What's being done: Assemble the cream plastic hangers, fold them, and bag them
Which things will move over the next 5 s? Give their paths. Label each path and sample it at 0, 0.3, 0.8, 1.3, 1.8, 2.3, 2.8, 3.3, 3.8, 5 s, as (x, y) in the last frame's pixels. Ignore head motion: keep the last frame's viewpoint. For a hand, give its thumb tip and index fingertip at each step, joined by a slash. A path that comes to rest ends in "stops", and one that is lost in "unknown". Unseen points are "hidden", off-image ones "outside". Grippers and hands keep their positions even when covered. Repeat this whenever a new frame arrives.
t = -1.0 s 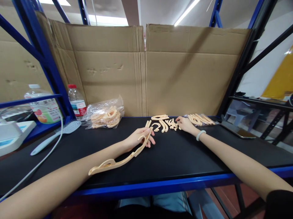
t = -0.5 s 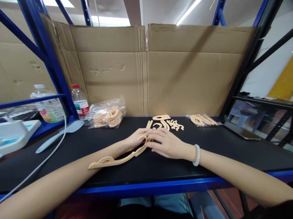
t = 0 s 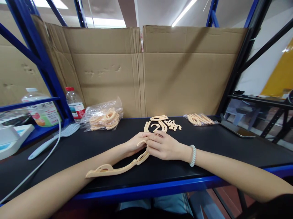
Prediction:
cream folding plastic hanger: (135, 162) (152, 134) (148, 127) (149, 139) (149, 139) (143, 137) (146, 138) (146, 139) (149, 143) (147, 140)
left hand: (159, 141)/(160, 141) (146, 126)/(152, 130) (141, 122)/(144, 124) (152, 131)/(151, 134) (149, 126)/(149, 134) (143, 129)/(144, 134) (146, 129)/(146, 135) (147, 130)/(147, 135) (152, 131)/(152, 138) (150, 135)/(153, 129)
right hand: (150, 148)/(149, 148) (164, 130)/(165, 131) (167, 131)/(167, 133) (161, 144)/(162, 143) (159, 141)/(161, 142) (163, 135)/(163, 139) (171, 125)/(168, 127) (168, 132)/(167, 132) (160, 139)/(155, 136) (159, 132)/(158, 134)

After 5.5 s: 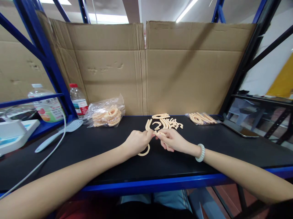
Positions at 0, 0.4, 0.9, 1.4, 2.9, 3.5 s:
cream folding plastic hanger: (145, 144) (142, 147) (139, 146) (142, 145) (146, 139) (139, 128)
left hand: (152, 137)/(151, 138) (151, 133)/(152, 137) (149, 127)/(150, 133) (148, 125)/(148, 131) (157, 142)/(153, 145) (152, 135)/(151, 137)
right hand: (157, 134)/(158, 141) (162, 130)/(160, 134) (178, 121)/(172, 122) (184, 123)/(175, 121) (156, 146)/(161, 144) (162, 129)/(165, 134)

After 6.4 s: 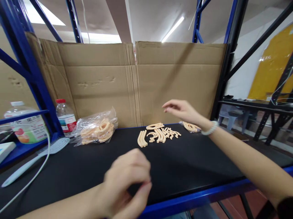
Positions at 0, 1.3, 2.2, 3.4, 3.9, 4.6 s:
cream folding plastic hanger: (155, 125) (149, 129) (147, 152) (149, 155) (148, 161) (148, 168)
left hand: (146, 194)/(151, 188) (140, 141)/(140, 138) (147, 146)/(148, 141) (153, 151)/(155, 154) (150, 153)/(152, 159) (152, 153)/(151, 163)
right hand: (168, 109)/(163, 106) (161, 125)/(154, 123) (157, 151)/(150, 135) (155, 147)/(158, 144) (157, 151)/(154, 154) (158, 161)/(158, 166)

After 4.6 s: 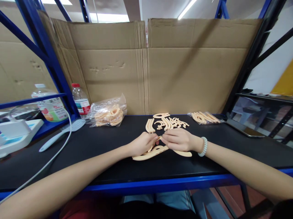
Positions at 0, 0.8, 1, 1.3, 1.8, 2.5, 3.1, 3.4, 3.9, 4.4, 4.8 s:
cream folding plastic hanger: (156, 150) (144, 141) (145, 141) (145, 142) (147, 142) (149, 144) (153, 142) (153, 139) (152, 138) (147, 135) (149, 136)
left hand: (160, 137)/(158, 147) (155, 132)/(159, 132) (154, 130)/(158, 130) (153, 130)/(157, 129) (152, 130)/(156, 127) (153, 133)/(155, 126) (158, 133)/(157, 136) (155, 130)/(153, 130) (156, 128)/(154, 129) (150, 128)/(152, 131) (151, 129)/(153, 130)
right hand: (165, 144)/(165, 149) (185, 120)/(180, 117) (184, 116)/(180, 114) (174, 125)/(170, 122) (176, 121)/(172, 117) (158, 154)/(152, 150) (160, 146)/(159, 147) (161, 145)/(160, 143) (167, 142)/(161, 144) (170, 130)/(167, 136) (179, 126)/(176, 128)

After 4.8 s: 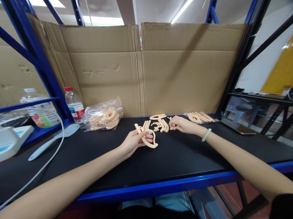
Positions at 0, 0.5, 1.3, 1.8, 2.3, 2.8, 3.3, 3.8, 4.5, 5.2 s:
cream folding plastic hanger: (145, 139) (145, 139) (145, 139) (146, 139) (147, 142) (149, 135) (150, 133) (147, 141) (144, 146) (139, 147)
left hand: (147, 131)/(149, 133) (147, 131)/(149, 133) (146, 131)/(150, 134) (146, 132)/(149, 134) (153, 132)/(151, 132) (152, 135)/(152, 131) (150, 135)/(152, 130) (151, 138)/(154, 132) (152, 141)/(150, 143) (150, 130)/(151, 135)
right hand: (175, 127)/(172, 129) (171, 126)/(166, 126) (165, 130)/(163, 128) (164, 129)/(164, 127) (157, 147)/(155, 148) (159, 137)/(156, 136) (163, 125)/(162, 121) (157, 134)/(156, 142) (156, 140)/(160, 146) (179, 112)/(177, 114)

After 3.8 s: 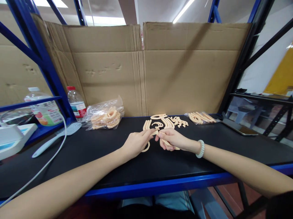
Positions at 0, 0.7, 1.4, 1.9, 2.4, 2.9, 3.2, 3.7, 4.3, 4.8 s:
cream folding plastic hanger: (147, 140) (144, 145) (140, 146) (145, 143) (147, 144) (150, 134) (148, 134) (146, 140) (143, 134) (141, 126)
cream hanger hook: hidden hidden hidden hidden hidden hidden hidden hidden (164, 137) (159, 125)
left hand: (152, 137)/(155, 132) (153, 140)/(150, 142) (150, 129)/(152, 134) (148, 129)/(147, 130) (151, 130)/(147, 131) (150, 135)/(154, 126) (155, 143)/(155, 144) (157, 148)/(154, 150) (153, 142)/(153, 146) (140, 132)/(145, 133)
right hand: (157, 133)/(157, 141) (156, 139)/(160, 146) (180, 112)/(178, 114) (185, 119)/(176, 118) (156, 157)/(154, 150) (157, 143)/(161, 140) (156, 147)/(161, 145) (157, 154)/(161, 149) (158, 141)/(159, 141) (161, 128)/(162, 130)

